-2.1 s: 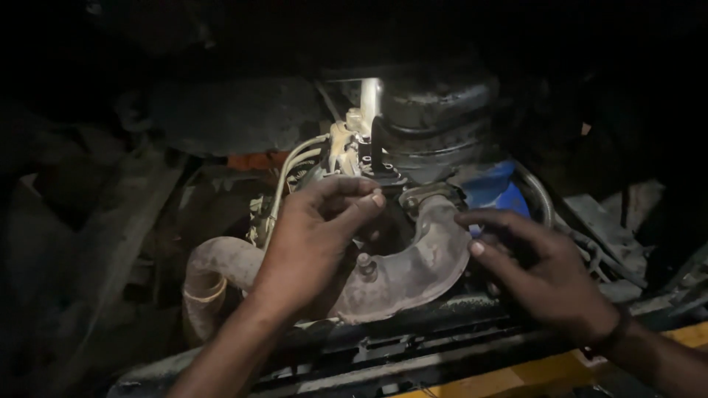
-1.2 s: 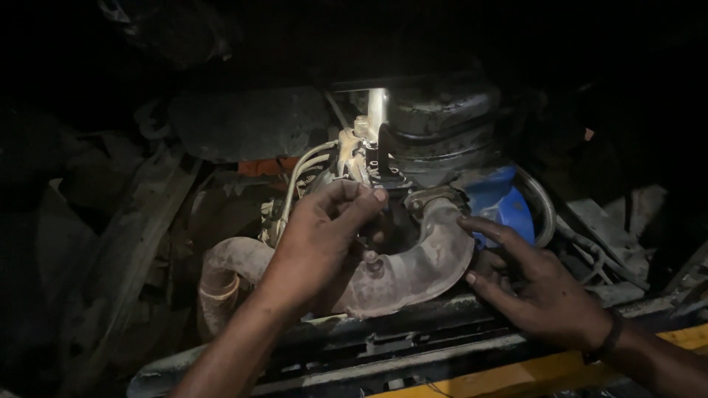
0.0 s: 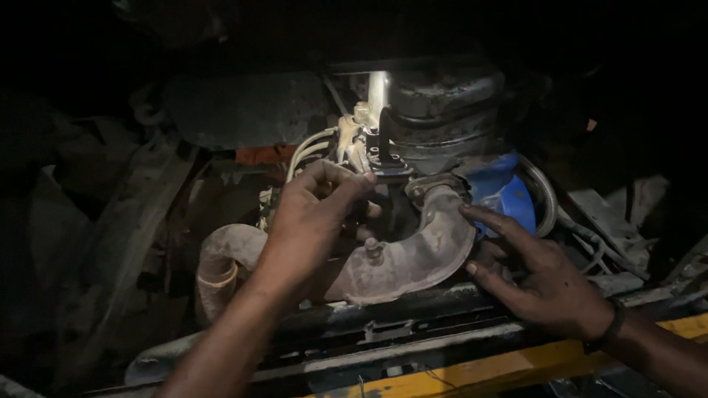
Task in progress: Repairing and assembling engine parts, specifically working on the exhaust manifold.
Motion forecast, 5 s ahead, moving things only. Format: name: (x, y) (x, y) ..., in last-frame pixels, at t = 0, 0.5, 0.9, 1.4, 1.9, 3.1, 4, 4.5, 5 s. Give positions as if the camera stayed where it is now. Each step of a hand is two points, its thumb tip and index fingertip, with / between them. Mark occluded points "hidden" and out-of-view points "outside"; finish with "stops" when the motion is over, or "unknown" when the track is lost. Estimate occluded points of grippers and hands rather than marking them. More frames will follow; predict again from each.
left hand: (368, 179)/(363, 188) (377, 188)/(359, 193) (377, 193)/(386, 191) (384, 209)/(395, 198) (387, 209)/(397, 199) stops

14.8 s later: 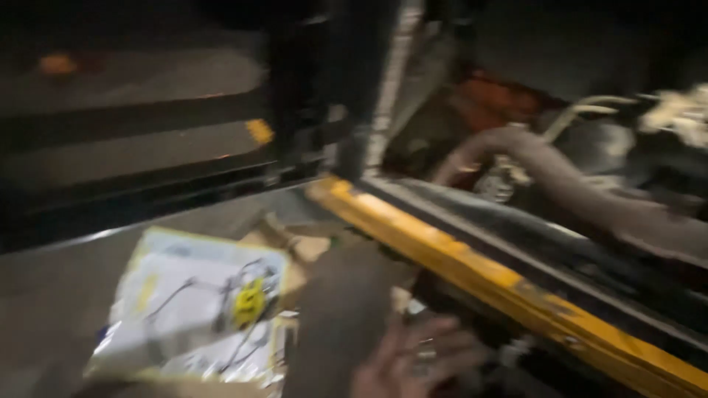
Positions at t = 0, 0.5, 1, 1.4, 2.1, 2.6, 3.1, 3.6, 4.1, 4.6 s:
small metal nuts and washers: (425, 352) (642, 386) outside hidden hidden (704, 392) outside outside hidden hidden
left hand: (392, 318)/(449, 329) (582, 317)/(669, 339) (658, 356)/outside outside outside outside outside outside outside outside

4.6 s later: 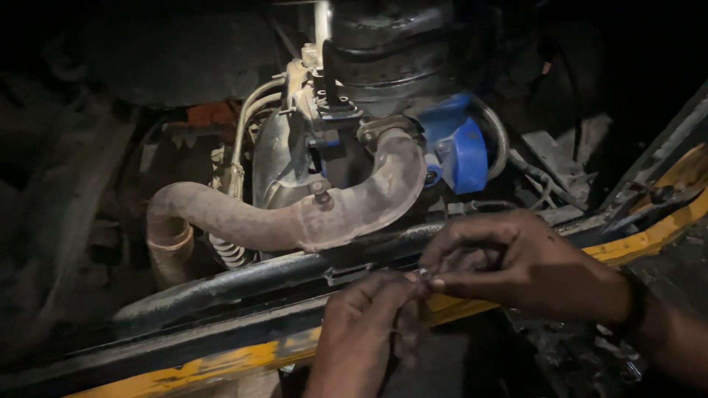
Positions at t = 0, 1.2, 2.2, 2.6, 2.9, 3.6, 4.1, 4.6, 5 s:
left hand: (407, 280)/(423, 292) (432, 279)/(454, 294) (428, 274)/(442, 294) (424, 278)/(436, 302) (423, 281)/(436, 307) (417, 277)/(429, 302) (419, 274)/(428, 305) (414, 274)/(425, 304) (413, 281)/(429, 304)
right hand: (444, 287)/(428, 272) (432, 162)/(436, 137) (424, 156)/(432, 130) (427, 157)/(437, 139) (430, 161)/(438, 137) (431, 159)/(439, 138) (433, 160)/(437, 136) (428, 158)/(441, 129) (427, 155)/(439, 138)

